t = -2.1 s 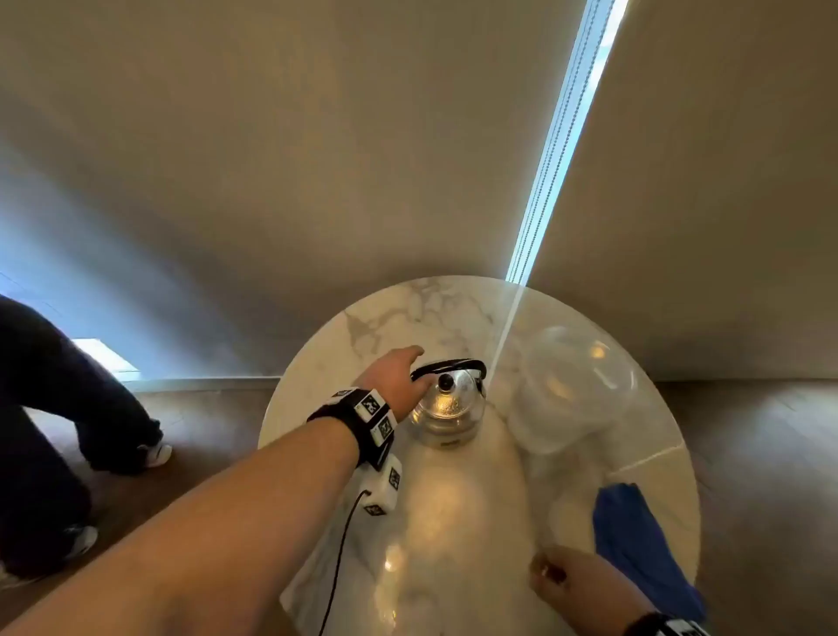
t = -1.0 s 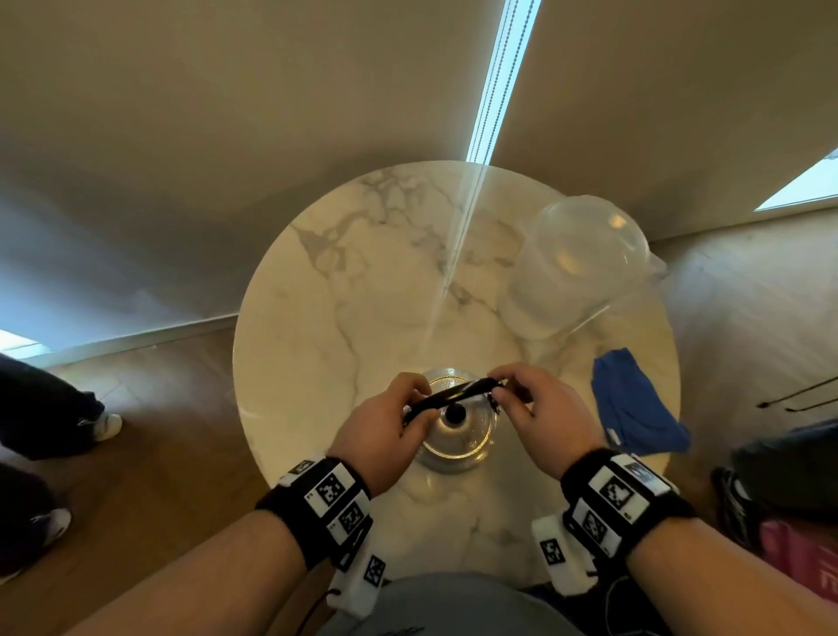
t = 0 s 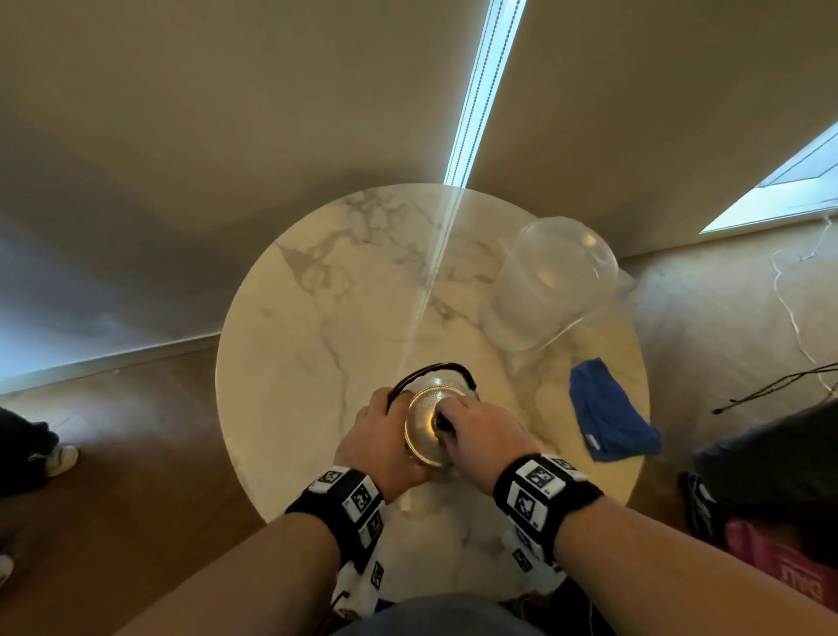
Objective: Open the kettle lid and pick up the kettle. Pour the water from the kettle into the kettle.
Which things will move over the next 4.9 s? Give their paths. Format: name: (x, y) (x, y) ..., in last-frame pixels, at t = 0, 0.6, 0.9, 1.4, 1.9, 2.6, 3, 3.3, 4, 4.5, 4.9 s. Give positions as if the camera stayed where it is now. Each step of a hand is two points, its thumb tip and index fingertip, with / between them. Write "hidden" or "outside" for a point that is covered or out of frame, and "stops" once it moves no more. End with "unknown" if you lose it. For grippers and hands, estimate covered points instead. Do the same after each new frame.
round steel lid with black knob: (439, 424) (448, 418) (515, 400) (509, 441) stops
clear plastic pitcher: (550, 283) (550, 283) (550, 283) (550, 283) (550, 283) (573, 294) (586, 299) (604, 317) (591, 490) (561, 484) (560, 476)
left hand: (452, 474)/(419, 399) (467, 472)/(423, 400) (482, 460)/(418, 393) (458, 456)/(418, 396) (484, 438)/(454, 382) (526, 415)/(506, 371) (557, 370)/(523, 343) (580, 320)/(549, 308) (521, 455)/(539, 438) (477, 446)/(494, 438) (468, 440)/(494, 439)
right hand: (441, 423)/(440, 417) (459, 437)/(449, 419) (527, 416)/(523, 397) (527, 440)/(523, 436) (657, 233)/(643, 239) (626, 282)/(612, 337) (641, 294)/(622, 335) (705, 309)/(675, 362) (695, 491)/(691, 533) (621, 446)/(615, 477) (598, 420)/(600, 456)

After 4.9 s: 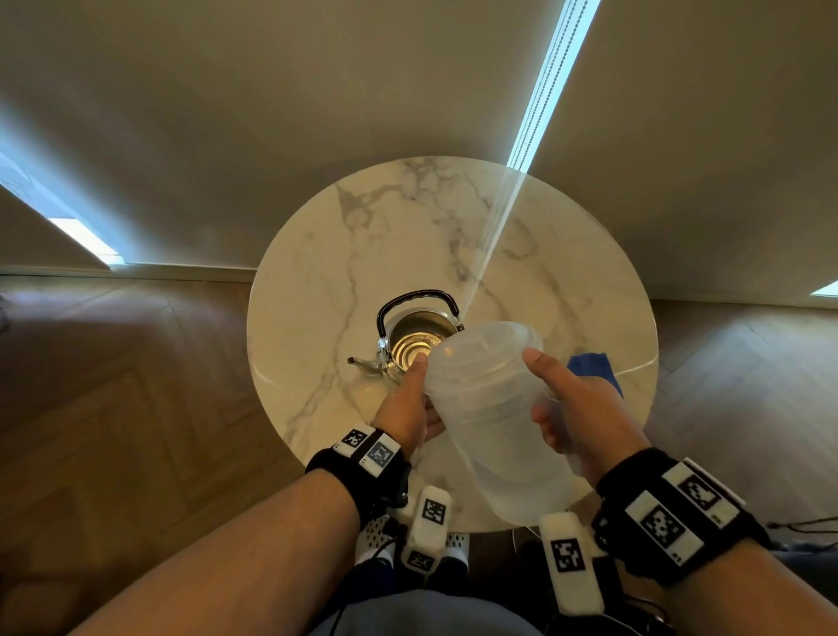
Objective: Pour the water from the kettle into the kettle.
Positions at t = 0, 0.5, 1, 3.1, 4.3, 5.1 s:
clear plastic pitcher: (500, 416) (505, 414) (517, 389) hidden (527, 336) (525, 335)
left hand: (424, 355)/(451, 368) (428, 359)/(450, 375) (430, 375)/(443, 384) unknown
right hand: (528, 348)/(530, 391) (526, 342)/(529, 386) (533, 322)/(542, 373) unknown

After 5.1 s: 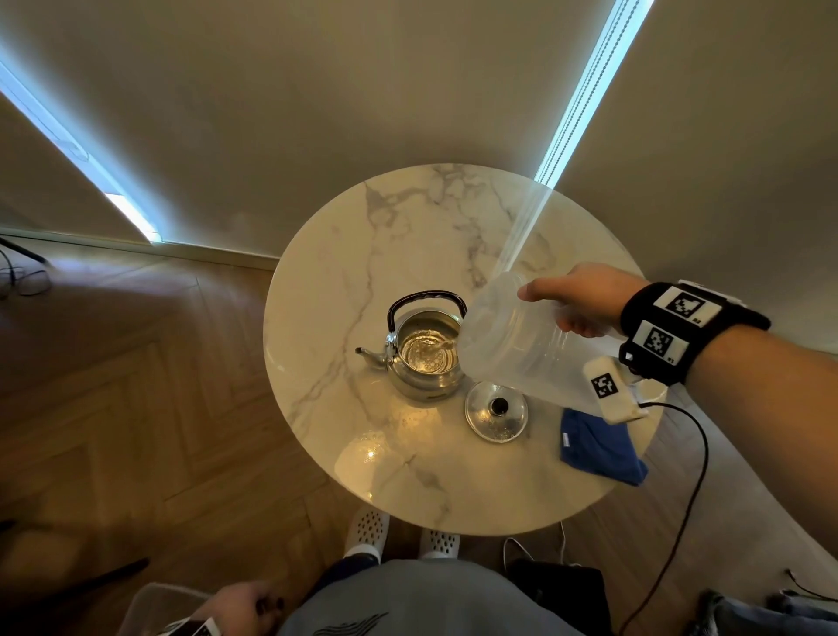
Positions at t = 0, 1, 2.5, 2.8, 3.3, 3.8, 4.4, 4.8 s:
left hand: (280, 606)/(293, 604) (272, 612)/(277, 628) (274, 605)/(271, 603) (273, 606)/(268, 604) (273, 599)/(261, 601) unknown

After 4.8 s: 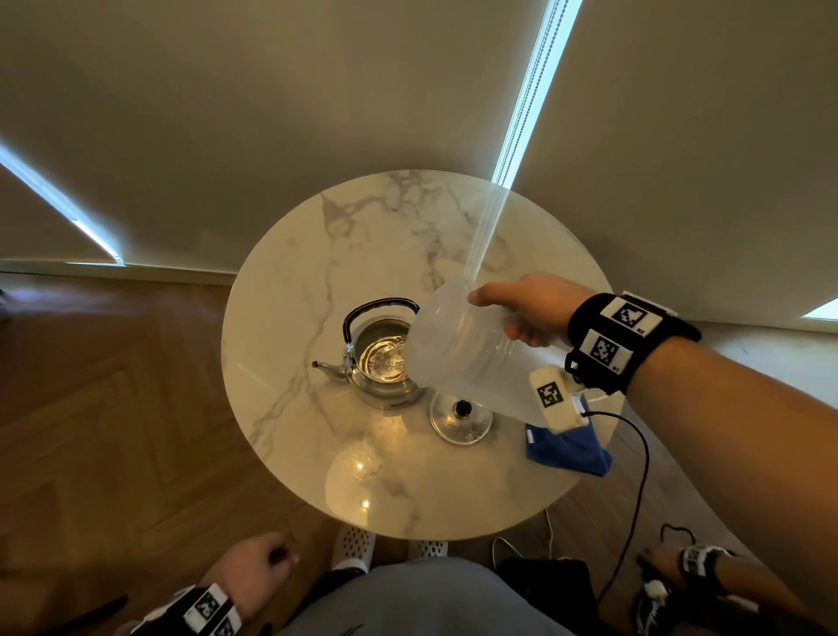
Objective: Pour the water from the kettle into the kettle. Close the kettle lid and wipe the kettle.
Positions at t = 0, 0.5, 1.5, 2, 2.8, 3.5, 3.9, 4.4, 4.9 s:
steel kettle with black handle: (384, 361) (384, 361) (384, 361) (384, 361) (379, 351) (368, 339) (368, 334) (395, 339) (413, 334)
round steel lid with black knob: (461, 413) (461, 413) (461, 413) (461, 413) (426, 357) (381, 344) (380, 346) (389, 341) (389, 341)
clear plastic pitcher: (477, 351) (486, 334) (511, 265) stops
blue cloth: (567, 447) (567, 447) (567, 447) (567, 447) (567, 447) (567, 447) (567, 447) (567, 447) (556, 413)
left hand: (300, 557)/(286, 567) (424, 306)/(430, 332) (497, 244)/(472, 224) (419, 327)/(421, 311) (348, 386)/(342, 344) (365, 371)/(360, 331) (366, 371)/(361, 335) (369, 382)/(366, 351) (435, 471)/(436, 465)
right hand: (470, 295)/(491, 322) (563, 304)/(531, 337) (533, 285)/(511, 317) (480, 351)/(482, 351) (427, 364)/(426, 352) (382, 341)/(379, 339) (384, 343)/(380, 342) (462, 384)/(460, 377) (574, 408)/(586, 406)

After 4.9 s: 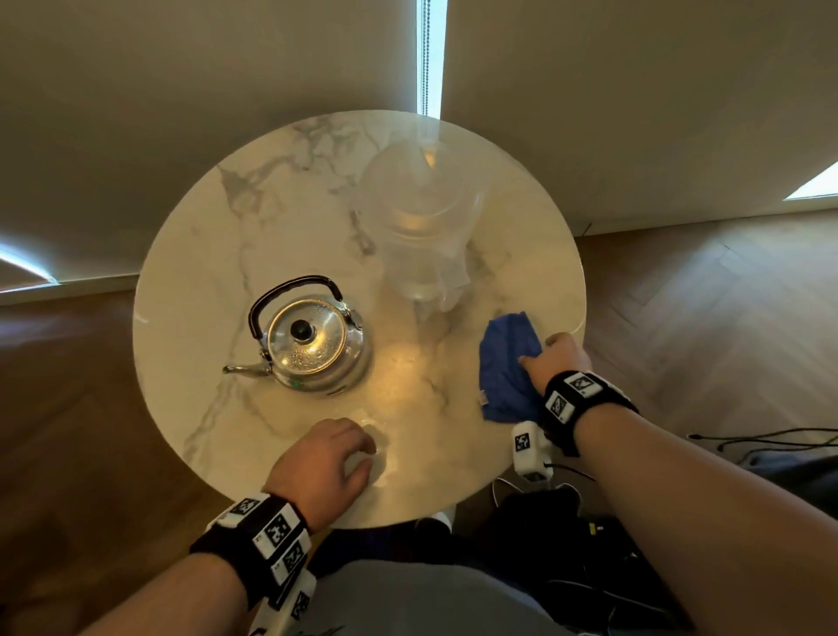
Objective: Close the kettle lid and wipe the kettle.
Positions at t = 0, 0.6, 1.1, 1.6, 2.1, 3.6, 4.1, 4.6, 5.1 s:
steel kettle with black handle: (313, 344) (313, 344) (313, 344) (296, 338) (302, 336) (307, 332) (303, 335) stops
blue cloth: (509, 367) (382, 404) (294, 407) (302, 341) (298, 314) (253, 341) (301, 348) (311, 356) (317, 400)
left hand: (371, 463)/(376, 454) (371, 376)/(364, 330) (283, 333)/(282, 317) (280, 374)/(272, 307) (279, 374)/(279, 323) (277, 362)/(278, 326) (282, 371)/(280, 325) (281, 366)/(277, 327) (285, 379)/(271, 339)
right hand: (529, 357)/(544, 351) (413, 383)/(370, 355) (326, 400)/(292, 364) (332, 370)/(328, 320) (327, 348)/(319, 304) (298, 391)/(261, 340) (336, 404)/(311, 333) (338, 408)/(326, 337) (312, 403)/(335, 367)

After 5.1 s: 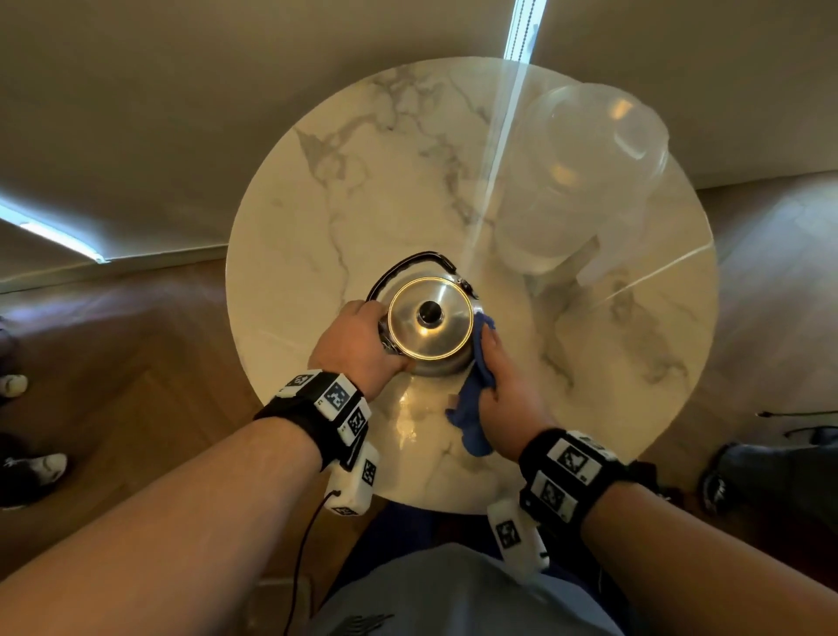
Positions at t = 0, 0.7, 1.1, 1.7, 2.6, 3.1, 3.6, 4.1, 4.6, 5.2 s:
steel kettle with black handle: (429, 321) (430, 313) (432, 311) (427, 311) (428, 311) (435, 321) (443, 333) (435, 347) (427, 344) (421, 342)
round steel lid with black knob: (429, 316) (429, 316) (429, 316) (429, 316) (429, 316) (432, 311) (440, 322) (432, 337) (420, 335) (420, 335)
blue cloth: (474, 388) (482, 345) (452, 387) (444, 406) (471, 330) (484, 358) (503, 372) (493, 388) (473, 392) (466, 349)
left hand: (415, 363)/(393, 320) (432, 336)/(390, 263) (426, 346)/(404, 286) (425, 348)/(402, 286) (425, 346)/(403, 287) (426, 272)/(417, 254) (418, 313)/(442, 298) (406, 333)/(440, 341) (422, 315)/(391, 336) (421, 318)/(401, 327)
right hand: (449, 389)/(462, 350) (489, 338)/(475, 286) (447, 394)/(443, 365) (456, 387)/(445, 362) (486, 311)/(469, 287) (492, 331)/(483, 319) (506, 345)/(484, 344) (496, 363)/(478, 334) (473, 384)/(464, 346) (469, 321)/(438, 300)

